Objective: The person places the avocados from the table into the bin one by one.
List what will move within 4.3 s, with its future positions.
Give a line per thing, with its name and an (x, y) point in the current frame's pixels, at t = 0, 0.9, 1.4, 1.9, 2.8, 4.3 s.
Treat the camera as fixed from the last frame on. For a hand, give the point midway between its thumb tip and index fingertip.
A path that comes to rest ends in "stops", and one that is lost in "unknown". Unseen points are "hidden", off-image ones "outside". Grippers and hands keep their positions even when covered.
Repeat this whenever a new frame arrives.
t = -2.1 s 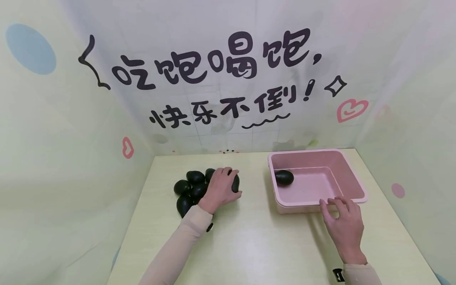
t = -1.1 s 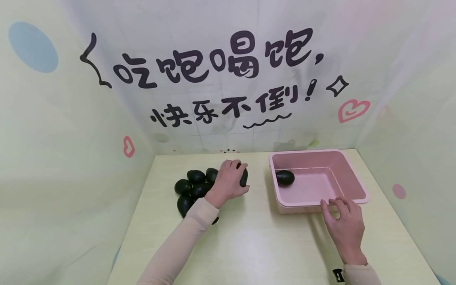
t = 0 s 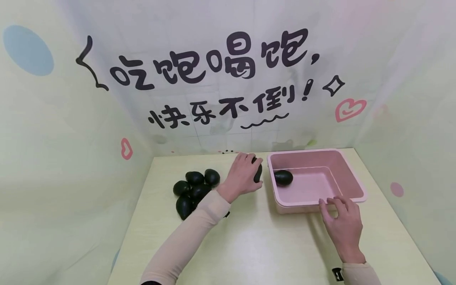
dark green avocado: (256, 170) (272, 173) (279, 174) (285, 175) (303, 199) (303, 199)
left hand: (254, 170) (269, 174) (277, 176) (283, 175) (290, 171) (271, 168)

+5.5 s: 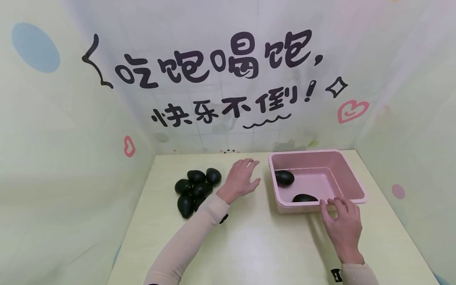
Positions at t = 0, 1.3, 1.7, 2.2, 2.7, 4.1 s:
left hand: (252, 170) (231, 177) (225, 180) (216, 183) (206, 186) (199, 186)

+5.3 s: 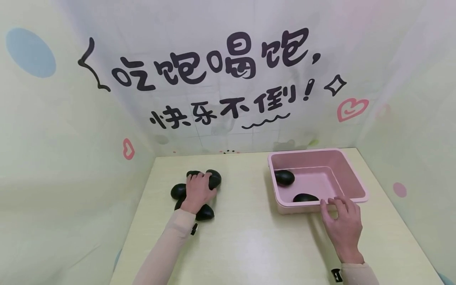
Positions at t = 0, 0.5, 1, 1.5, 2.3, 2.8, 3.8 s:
dark green avocado: (210, 182) (216, 178) (221, 175) (230, 171) (243, 167) (251, 167) (271, 168)
left hand: (207, 181) (212, 177) (216, 174) (225, 169) (240, 165) (247, 166) (267, 167)

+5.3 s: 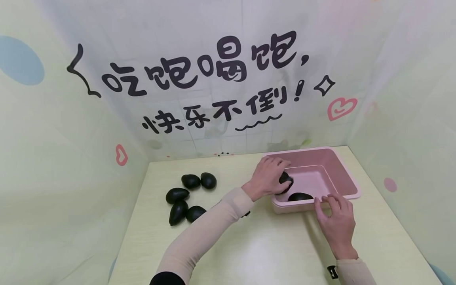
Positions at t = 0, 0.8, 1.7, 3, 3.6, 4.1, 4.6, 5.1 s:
dark green avocado: (284, 179) (308, 175) stops
left hand: (283, 172) (273, 168) (258, 166) (238, 171) (225, 175) (213, 177) (202, 181) (190, 184)

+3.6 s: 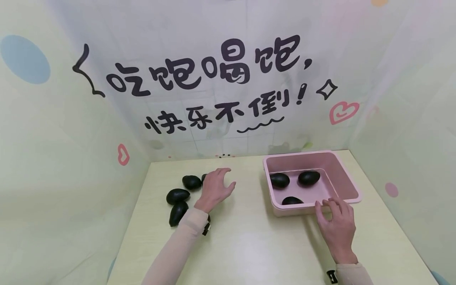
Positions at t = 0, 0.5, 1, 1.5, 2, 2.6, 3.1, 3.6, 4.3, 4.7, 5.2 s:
dark green avocado: (178, 196) (178, 196) (178, 196) (178, 196) (178, 196) (180, 194) (179, 194) (180, 191) (187, 185) (192, 183) (205, 182)
left hand: (226, 176) (214, 178) (203, 182) (191, 185) (179, 189) (173, 191) (173, 192) (173, 189) (181, 182) (187, 180) (198, 178)

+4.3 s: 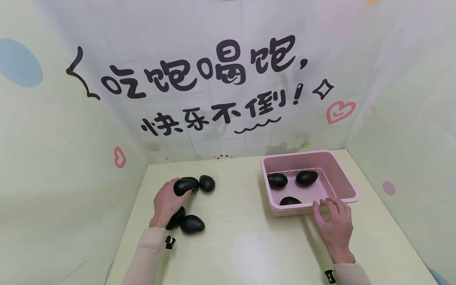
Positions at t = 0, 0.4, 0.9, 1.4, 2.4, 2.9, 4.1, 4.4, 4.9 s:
dark green avocado: (183, 187) (188, 185) (201, 183) (208, 180) (221, 174) (228, 173) (254, 173) (261, 174) (272, 179)
left hand: (178, 184) (185, 182) (196, 180) (203, 177) (216, 172) (223, 171) (249, 171) (256, 173) (267, 178)

